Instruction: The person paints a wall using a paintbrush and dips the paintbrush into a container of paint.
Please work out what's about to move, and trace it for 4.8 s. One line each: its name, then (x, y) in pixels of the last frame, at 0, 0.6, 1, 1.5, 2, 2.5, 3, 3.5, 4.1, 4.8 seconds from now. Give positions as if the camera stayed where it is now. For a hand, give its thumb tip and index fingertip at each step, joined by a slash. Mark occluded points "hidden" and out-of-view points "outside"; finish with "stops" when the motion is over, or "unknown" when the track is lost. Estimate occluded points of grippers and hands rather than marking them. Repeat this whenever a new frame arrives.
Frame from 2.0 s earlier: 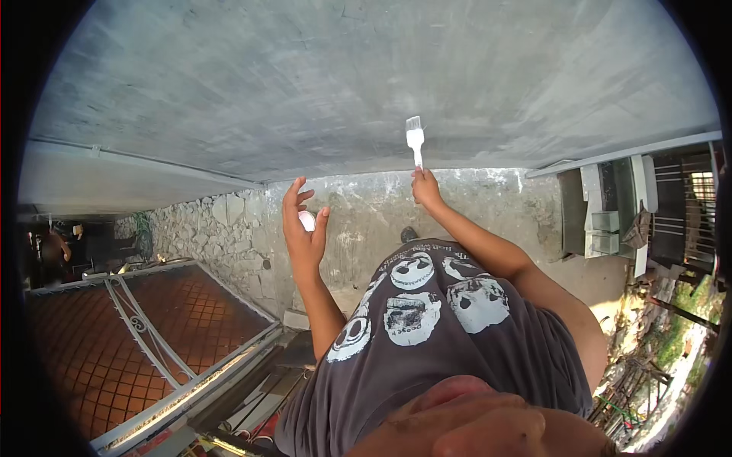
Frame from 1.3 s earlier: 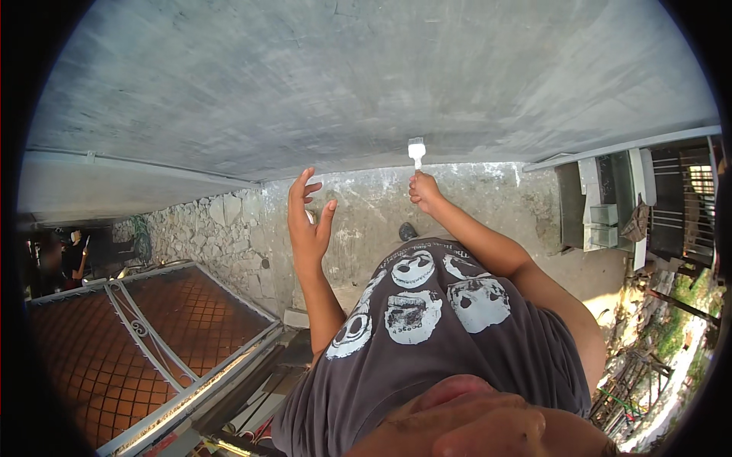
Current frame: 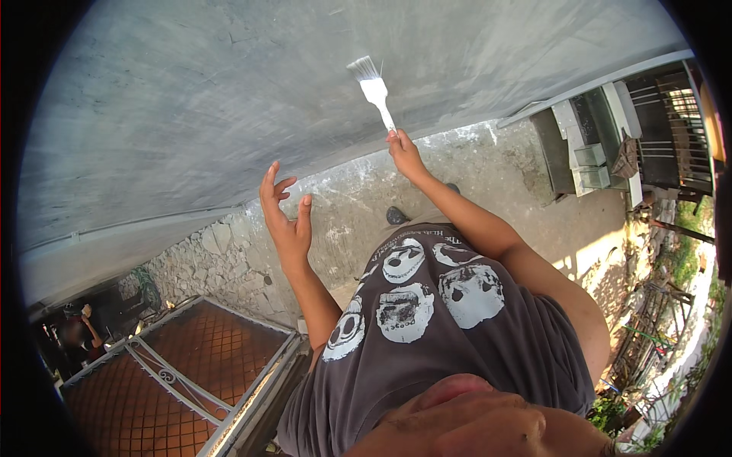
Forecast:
white paintbrush: (376, 95) (325, 142) (363, 133) (406, 141) (384, 124) (349, 99) (386, 80) (414, 98) (430, 132) (424, 121)
left hand: (310, 192)/(272, 167) (308, 201)/(284, 178) (317, 206)/(302, 189) (324, 202)/(318, 192) (345, 181)/(342, 179) unknown
right hand: (390, 133)/(388, 141) (360, 175)/(364, 181) (378, 165)/(383, 174) (402, 159)/(402, 172) (395, 149)/(398, 163) (380, 143)/(380, 155) (416, 128)/(407, 147) (428, 128)/(424, 141) (432, 147)/(435, 158) (433, 146)/(430, 160)

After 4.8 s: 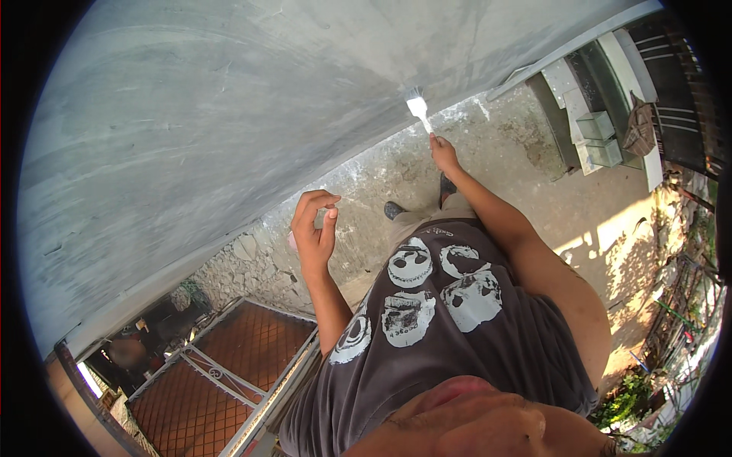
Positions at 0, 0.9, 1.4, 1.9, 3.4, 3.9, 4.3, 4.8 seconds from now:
white paintbrush: (420, 111) (402, 106) (406, 90) (415, 90) (485, 14) (455, 67) outside (465, 25)
left hand: (338, 204)/(336, 200) (342, 197)/(340, 194) (361, 197)/(357, 190) (376, 190)/(372, 183) (310, 201)/(307, 187) (306, 181)/(304, 166) (307, 188)/(306, 170) (290, 210)/(287, 194)
right hand: (432, 135)/(432, 149) (428, 142)/(430, 154) (434, 137)/(430, 154) (438, 128)/(435, 145) (519, 54)/(530, 46) (487, 100)/(484, 82) (567, 37)/(582, 9) (506, 65)/(503, 45)

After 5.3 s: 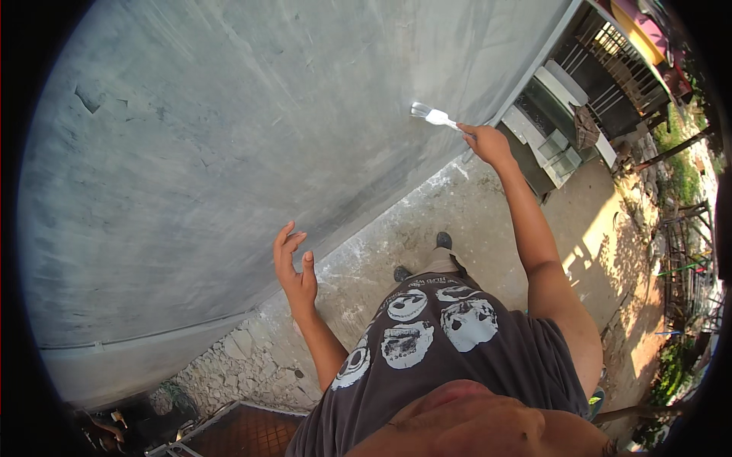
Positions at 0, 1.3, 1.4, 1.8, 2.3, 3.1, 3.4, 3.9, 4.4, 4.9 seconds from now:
white paintbrush: (439, 119) (439, 53) (429, 116) (505, 33) (439, 96) (446, 77) (430, 81) (429, 94) (403, 167) (408, 209)
left hand: (311, 247)/(304, 235) (308, 243)/(300, 230) (306, 246)/(298, 233) (289, 252)/(272, 234) (267, 263)/(240, 245) (214, 291)/(193, 277) (193, 315)/(172, 304) (200, 338)/(183, 330) (234, 328)/(215, 319) (387, 334)/(372, 332)
right hand: (464, 137)/(458, 122) (459, 102)/(461, 81) (452, 142)/(449, 124) (501, 73)/(504, 54) (468, 123)/(467, 105) (478, 117)/(479, 104) (450, 128)/(451, 107) (449, 142)/(448, 123) (427, 192)/(426, 179) (419, 218)/(423, 213)

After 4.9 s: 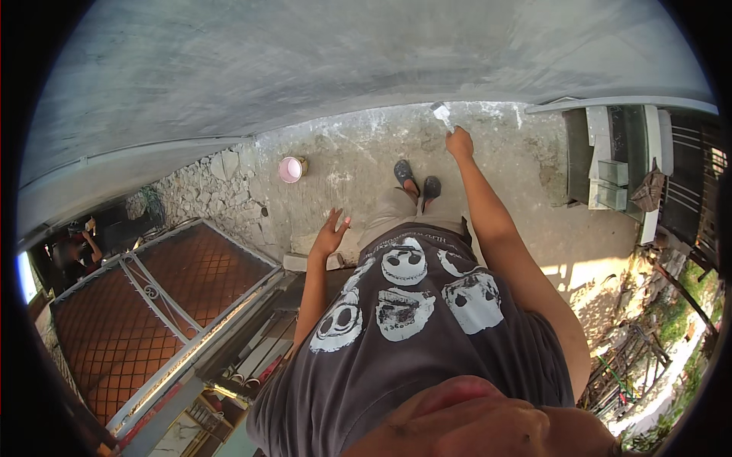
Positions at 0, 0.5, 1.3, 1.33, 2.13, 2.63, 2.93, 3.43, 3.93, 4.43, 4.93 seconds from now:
white paintbrush: (443, 115) (442, 158) (327, 164) (323, 164) (298, 166) (299, 168) (300, 167) (288, 166) (282, 165) (283, 166) (300, 175)
left hand: (349, 222)/(339, 211) (321, 237)/(314, 232) (324, 260)/(328, 262) (326, 259)/(330, 261) (343, 219)/(344, 225) (340, 220)/(344, 226) (337, 225)/(340, 231) (328, 229)/(335, 234) (324, 225)/(332, 229) (331, 227)/(337, 230) (339, 229)/(343, 232)
right hand: (448, 131)/(455, 129) (448, 169)/(453, 169) (339, 161)/(345, 156) (334, 162)/(340, 157) (302, 163)/(304, 162) (303, 165)/(303, 164) (309, 165)/(307, 163) (291, 162)/(293, 158) (288, 166)/(288, 162) (290, 165)/(290, 161) (307, 175)/(307, 173)

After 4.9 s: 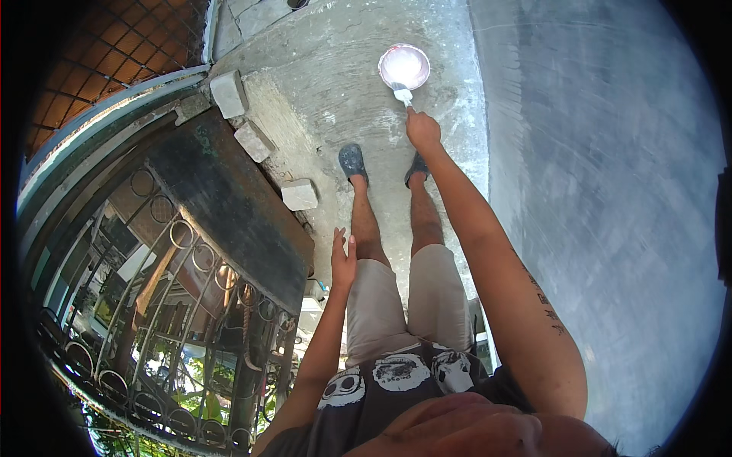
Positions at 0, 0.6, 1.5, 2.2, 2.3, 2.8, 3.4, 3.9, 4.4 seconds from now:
white paintbrush: (404, 97) (412, 89) (406, 87) (422, 109) (420, 98) (430, 137) (508, 275) (495, 353) (480, 405)
left hand: (351, 239)/(342, 229) (348, 241)/(339, 232) (344, 242)/(336, 232) (344, 242)/(336, 231) (345, 242)/(336, 231) (372, 306)/(382, 282) outside outside outside
right hand: (408, 118)/(410, 111) (418, 112)/(419, 103) (420, 108)/(421, 102) (430, 130)/(425, 131) (427, 126)/(427, 122) (446, 172)/(447, 157) (494, 300)/(501, 291) (451, 322)/(453, 316) (452, 415)/(459, 406)

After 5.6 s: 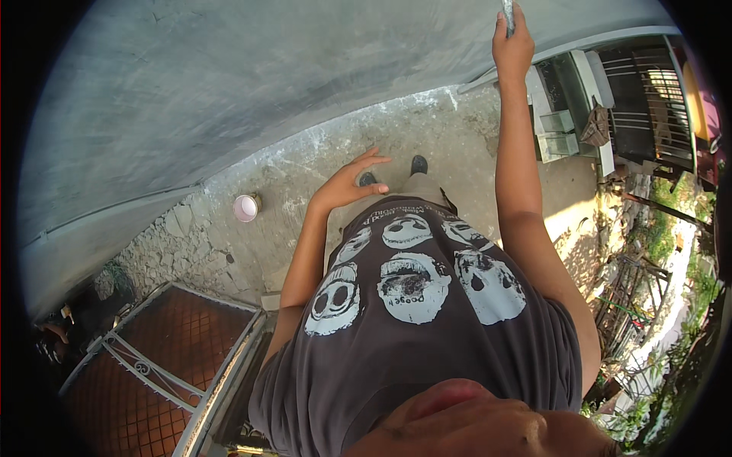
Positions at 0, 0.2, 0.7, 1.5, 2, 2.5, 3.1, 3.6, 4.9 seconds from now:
white paintbrush: (508, 10) (456, 54) outside outside (473, 16) (466, 39) (480, 26) (470, 77) (490, 19)
left hand: (387, 189)/(392, 161) (307, 148)/(360, 121) (293, 119)/(345, 98) (293, 115)/(345, 103) (292, 127)/(335, 112) (359, 116)/(396, 105) (408, 106)/(432, 98) (423, 95)/(444, 89) (412, 104)/(435, 97)
right hand: (502, 20)/(512, 10) (461, 74)/(471, 66) (530, 14)/(543, 0) (514, 11)/outside (471, 61)/(480, 45) (469, 76)/(473, 61) (494, 65)/(493, 51) (479, 81)/(475, 72) (506, 51)/(502, 36)

